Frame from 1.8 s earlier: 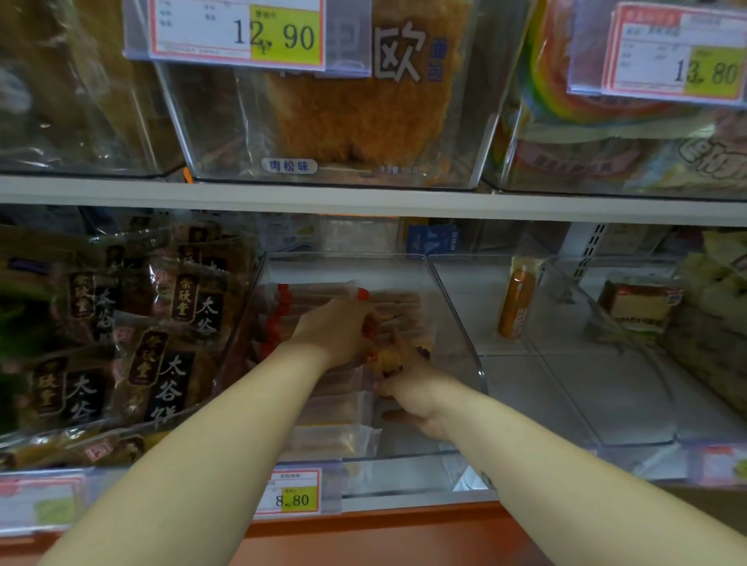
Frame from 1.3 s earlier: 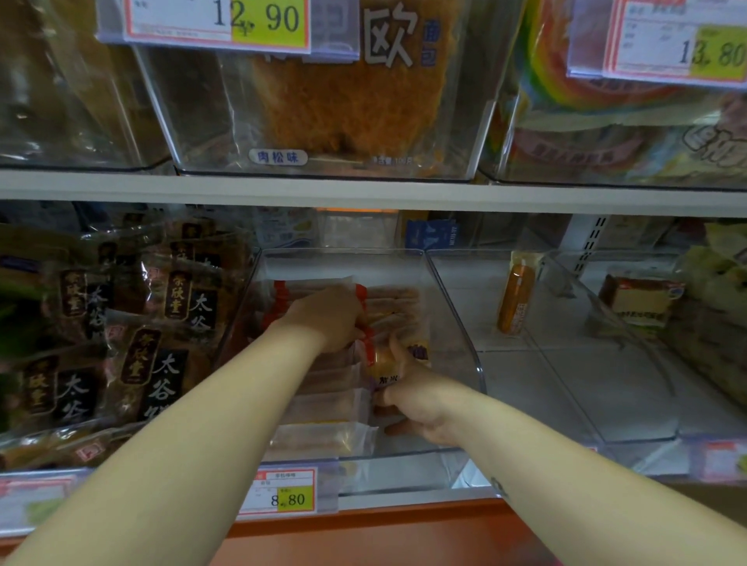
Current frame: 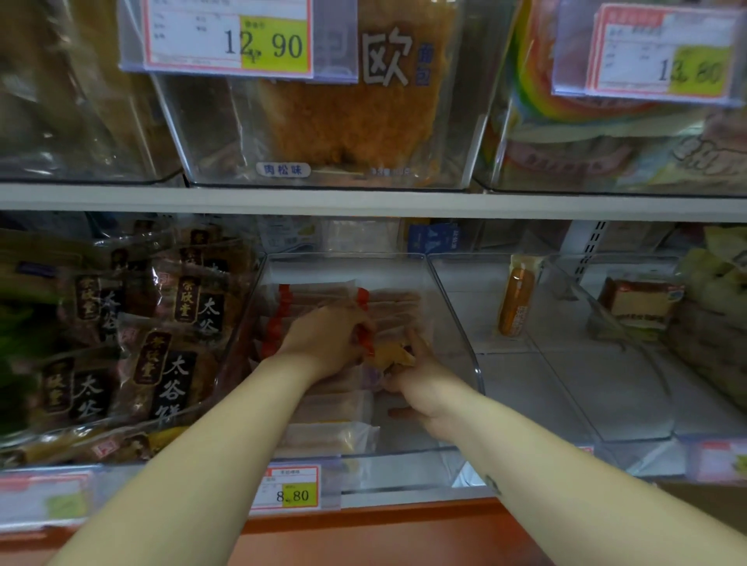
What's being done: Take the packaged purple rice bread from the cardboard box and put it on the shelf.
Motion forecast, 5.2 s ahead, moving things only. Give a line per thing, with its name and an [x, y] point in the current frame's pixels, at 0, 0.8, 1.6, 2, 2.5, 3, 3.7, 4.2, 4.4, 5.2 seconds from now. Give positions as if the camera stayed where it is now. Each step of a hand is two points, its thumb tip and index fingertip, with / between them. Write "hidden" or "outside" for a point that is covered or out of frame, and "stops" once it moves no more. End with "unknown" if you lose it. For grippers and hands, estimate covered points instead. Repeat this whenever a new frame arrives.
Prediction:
purple rice bread packet: [392, 356] [400, 374] stops
purple rice bread packet: hidden outside outside outside outside outside outside outside outside [208, 423]
purple rice bread packet: hidden outside outside outside outside outside outside outside outside [394, 347]
left hand: [368, 345]/[377, 321] [712, 535]/[737, 527] outside outside outside [737, 473]/[743, 442] [710, 456]/[714, 421] [675, 435]/[695, 394] [560, 408]/[569, 363] [252, 352]/[240, 312]
right hand: [375, 369]/[398, 319] outside outside outside outside outside outside outside outside [428, 310]/[408, 303]

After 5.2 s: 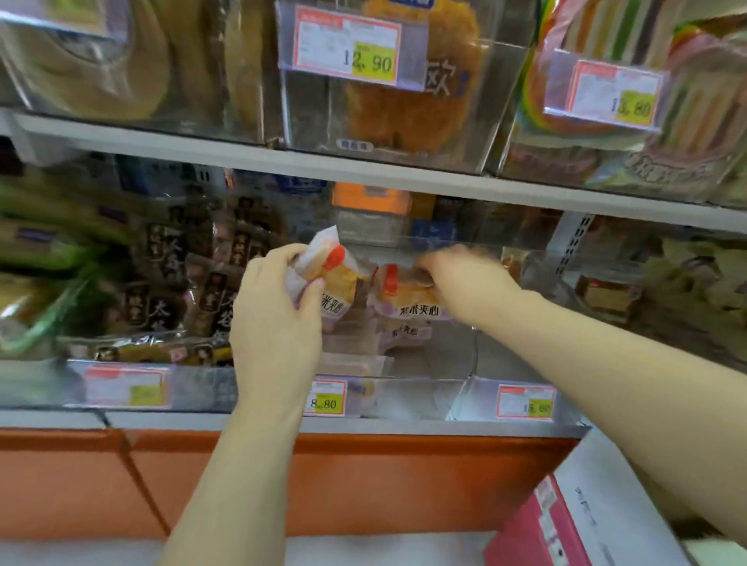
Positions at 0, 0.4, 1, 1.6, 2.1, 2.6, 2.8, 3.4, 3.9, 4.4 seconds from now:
purple rice bread packet: [327, 280] [327, 274] [333, 280] [425, 316] [408, 342] [407, 361] [401, 366] [396, 349] [396, 351] [411, 357]
purple rice bread packet: [409, 296] [403, 298] [407, 348] [428, 360] [428, 360] [411, 325] [408, 324] [409, 325] [409, 324] [429, 322]
left hand: [314, 277]/[306, 247] [311, 272]/[302, 243] [321, 272]/[314, 246] [421, 320]/[411, 295] [414, 355]/[391, 329] [397, 344]/[392, 312] [399, 338]/[392, 319] [393, 350]/[393, 315] [394, 334]/[393, 315] [411, 319]/[416, 304]
right hand: [437, 271]/[420, 266] [435, 261]/[415, 267] [410, 323]/[411, 319] [450, 318]/[427, 290] [440, 323]/[421, 323] [424, 336]/[416, 321] [408, 360]/[408, 367] [394, 357]/[392, 374] [388, 358]/[380, 362] [444, 356]/[425, 342]

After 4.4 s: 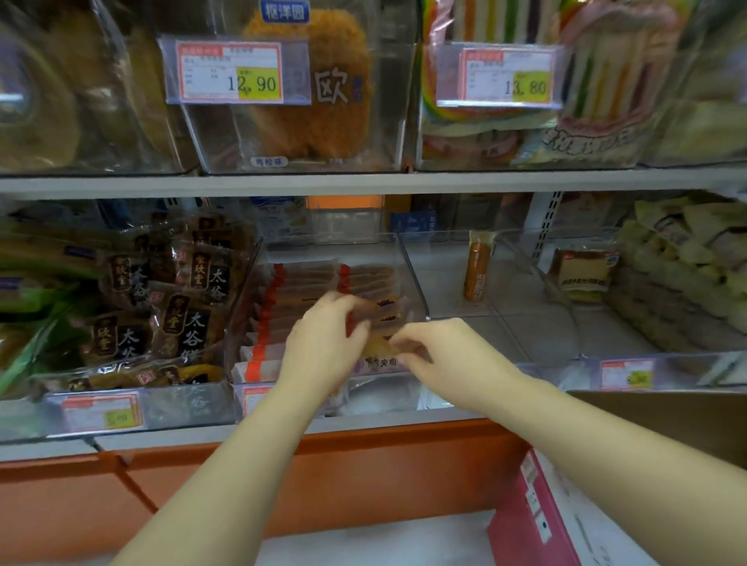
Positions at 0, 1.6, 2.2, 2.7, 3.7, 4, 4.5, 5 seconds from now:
purple rice bread packet: hidden outside [594, 397] [397, 315] [375, 369] [379, 372] [384, 376] [384, 379]
left hand: [366, 318]/[372, 302] [640, 447]/[657, 455] [585, 404]/[613, 361] [381, 314]/[384, 310] [356, 345]/[359, 319] [356, 342]/[360, 326] stops
right hand: [396, 351]/[381, 338] outside [589, 416]/[599, 384] [413, 327]/[394, 282] [384, 349]/[374, 342] [398, 339]/[397, 331] [401, 339]/[401, 331] [387, 356]/[390, 336]

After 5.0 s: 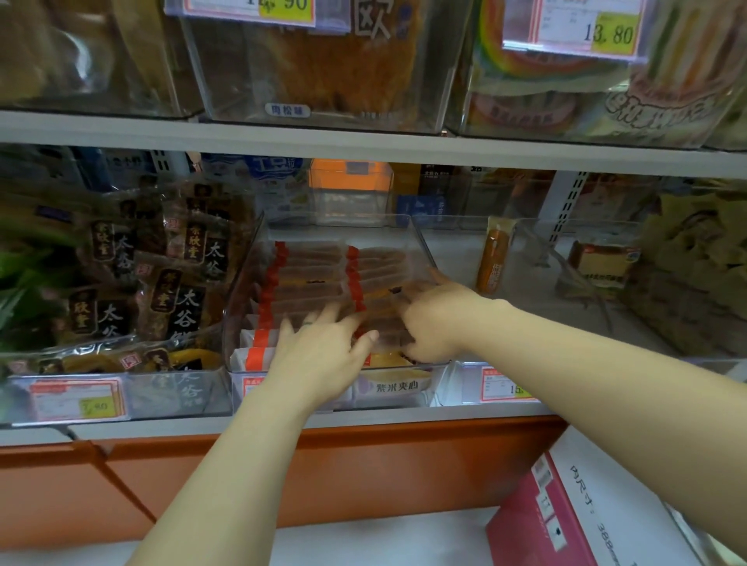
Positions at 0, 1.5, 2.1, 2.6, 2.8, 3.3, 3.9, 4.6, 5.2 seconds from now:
purple rice bread packet: hidden outside outside outside outside outside outside outside [665, 358]
left hand: [373, 326]/[370, 307] [685, 412]/[688, 404] [687, 416]/[694, 414] [727, 415]/[713, 404] outside [746, 429]/[732, 417] outside [739, 413]/outside [588, 313]/[615, 335]
right hand: [400, 347]/[402, 325] outside outside outside outside outside outside outside outside/[746, 342]

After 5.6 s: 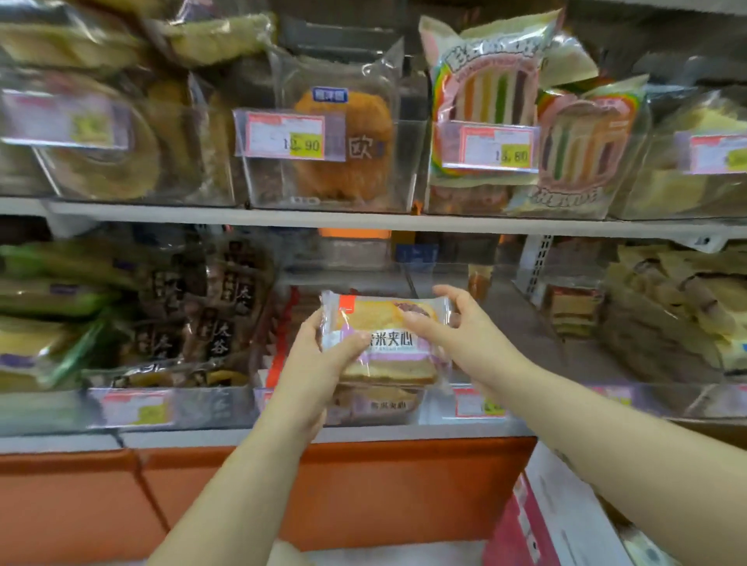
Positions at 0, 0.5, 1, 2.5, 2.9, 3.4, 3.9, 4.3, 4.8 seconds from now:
purple rice bread packet: [379, 333] [320, 291] [308, 259] [311, 268] stops
purple rice bread packet: [389, 343] [327, 297] [310, 265] [310, 280] stops
purple rice bread packet: outside outside outside outside outside outside outside outside [694, 471]
left hand: [373, 336]/[347, 311] [318, 285]/[293, 275] [258, 308]/[259, 290] [381, 331]/[390, 316] [597, 410]/[606, 402] [646, 456]/[643, 440] [639, 463]/[641, 452] [657, 477]/[654, 459] [663, 467]/[672, 447]
right hand: [400, 314]/[426, 283] [344, 298]/[359, 286] [322, 268]/[339, 247] [410, 351]/[396, 310] [668, 475]/[643, 441] outside outside outside [714, 487]/[697, 445]

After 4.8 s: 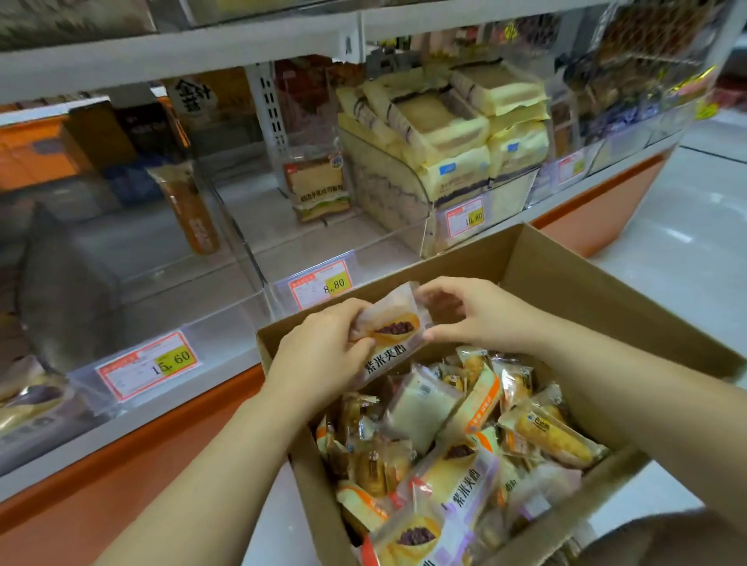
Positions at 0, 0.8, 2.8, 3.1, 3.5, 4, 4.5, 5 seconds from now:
purple rice bread packet: [389, 333] [361, 321] hidden outside outside outside outside outside
purple rice bread packet: [419, 407] [413, 408] hidden outside outside outside outside outside
left hand: [373, 337]/[380, 312] [353, 319]/[352, 290] unknown
right hand: [419, 333]/[409, 295] [416, 416]/[435, 406] unknown

